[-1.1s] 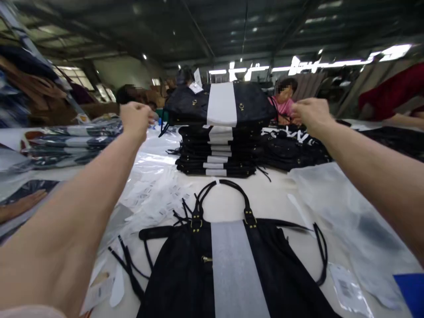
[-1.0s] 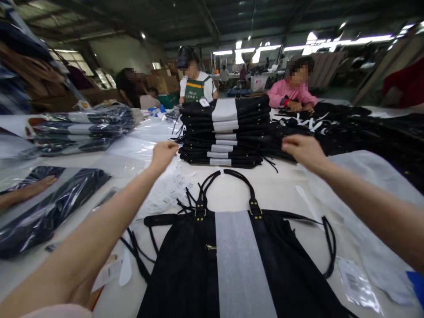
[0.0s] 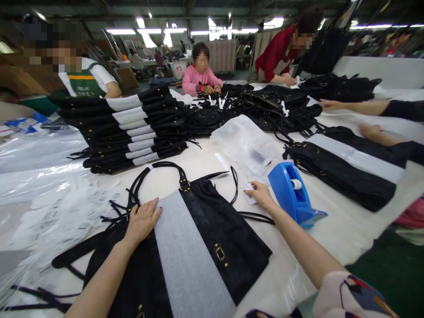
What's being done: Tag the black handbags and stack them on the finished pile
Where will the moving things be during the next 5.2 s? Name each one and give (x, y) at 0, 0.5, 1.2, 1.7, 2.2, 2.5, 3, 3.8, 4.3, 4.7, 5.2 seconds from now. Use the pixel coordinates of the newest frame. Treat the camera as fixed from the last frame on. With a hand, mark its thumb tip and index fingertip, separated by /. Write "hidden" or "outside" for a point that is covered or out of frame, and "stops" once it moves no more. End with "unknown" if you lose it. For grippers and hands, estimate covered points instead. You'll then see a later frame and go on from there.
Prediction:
white hang tag in shiny plastic sleeve: (252, 193) (238, 224) (192, 247) (184, 238) (178, 225) (179, 226) (179, 226) (165, 234) (163, 235) (149, 235) (123, 239)
left hand: (158, 211)/(160, 201) (222, 209)/(224, 209) (176, 221)/(175, 218) (123, 232)/(128, 222) (123, 226)/(127, 221) (118, 229)/(131, 217) (132, 218)/(129, 215) (123, 223)/(131, 217) (125, 223)/(128, 220) (111, 227)/(112, 229) (96, 259)/(103, 254)
right hand: (245, 191)/(246, 185) (231, 225)/(223, 210) (178, 248)/(175, 228) (140, 224)/(147, 229) (136, 214)/(142, 220) (136, 214)/(143, 218) (136, 214)/(143, 218) (126, 222)/(129, 223) (127, 225)/(129, 224) (129, 240)/(129, 233) (122, 246)/(125, 238)

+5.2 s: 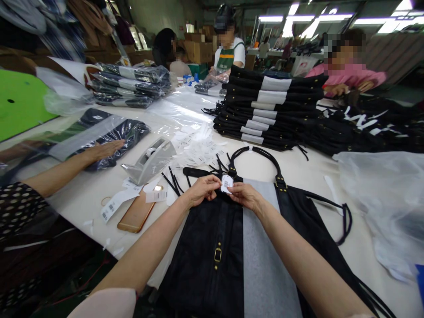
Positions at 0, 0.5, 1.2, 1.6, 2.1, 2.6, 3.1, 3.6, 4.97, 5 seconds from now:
white hang tag in shiny plastic sleeve: (227, 185) (222, 183) (217, 208) stops
gray barcode hang tag: hidden hidden hidden hidden hidden (192, 148) (197, 154) (205, 162) (261, 222) (261, 221)
left hand: (223, 185)/(220, 185) (228, 198)/(228, 187) (225, 242)/(222, 217) (210, 204)/(212, 202) (208, 153)/(203, 150) (196, 145)/(192, 145) (196, 147)/(194, 148) (202, 157)/(203, 156) unknown
right hand: (228, 190)/(231, 186) (225, 183)/(225, 184) (238, 191)/(234, 187) (225, 212)/(219, 203) (227, 209)/(220, 200) (227, 210)/(220, 201) (231, 193)/(227, 186) (207, 172)/(207, 155) (240, 180)/(242, 186) (241, 180)/(243, 186)

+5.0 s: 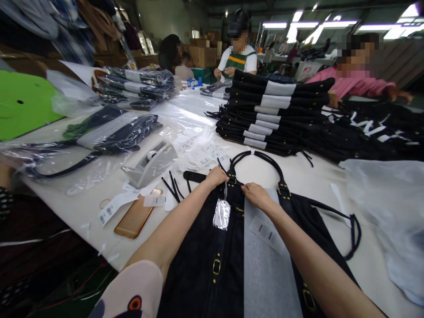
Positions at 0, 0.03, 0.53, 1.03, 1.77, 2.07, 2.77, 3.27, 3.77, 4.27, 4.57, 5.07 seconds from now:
white hang tag in shiny plastic sleeve: (221, 215) (221, 215) (221, 215) (222, 167) stops
gray barcode hang tag: (263, 231) (263, 231) (264, 232) (264, 232) (267, 233) (264, 227) (264, 226) (259, 219) (257, 215) (245, 213) (238, 211) (238, 208)
right hand: (242, 186)/(244, 192) (242, 186)/(244, 192) (242, 187)/(244, 192) (244, 188)/(246, 195) (243, 188)/(245, 194) (240, 187)/(243, 190) (240, 187)/(243, 190) (231, 184)/(233, 186) (241, 192)/(240, 189) (239, 201)/(237, 198) (239, 193)/(238, 194) (234, 191)/(232, 192)

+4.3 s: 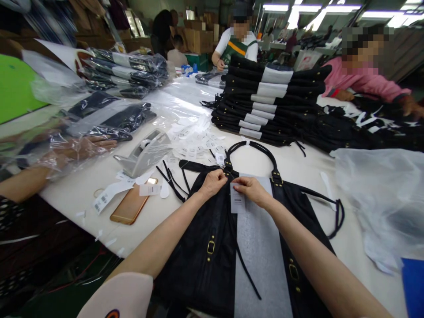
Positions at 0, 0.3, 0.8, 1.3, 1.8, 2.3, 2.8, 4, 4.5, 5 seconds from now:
white hang tag in shiny plastic sleeve: (220, 158) (220, 158) (220, 158) (220, 158) (220, 158) (220, 158) (220, 158) (218, 158) (218, 157) (229, 193)
gray barcode hang tag: (238, 200) (231, 198) (232, 194) (234, 196) (235, 197) (234, 196) (234, 196) (233, 194) (218, 203) (220, 203)
left hand: (226, 178)/(224, 182) (227, 183)/(224, 177) (228, 185)/(225, 180) (228, 183)/(224, 180) (222, 180)/(224, 178) (223, 180)/(227, 181) (223, 181)/(227, 183) (215, 162)/(214, 162) (217, 158)/(213, 156) (219, 184)/(219, 182)
right hand: (233, 188)/(231, 185) (233, 181)/(232, 182) (228, 179)/(227, 180) (229, 180)/(229, 178) (229, 178)/(231, 177) (226, 177)/(228, 178) (226, 180)/(227, 181) (227, 192)/(228, 185) (215, 205)/(219, 198) (218, 207)/(219, 198)

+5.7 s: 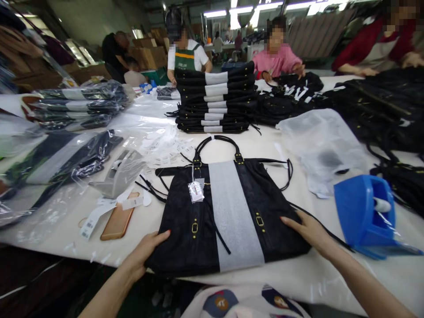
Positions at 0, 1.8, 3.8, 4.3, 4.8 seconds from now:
black handbag with white paper band: (230, 208) (228, 68) stops
left hand: (173, 233)/(174, 236) (166, 64)/(163, 66) unknown
right hand: (285, 218)/(284, 212) (263, 70)/(261, 73) unknown

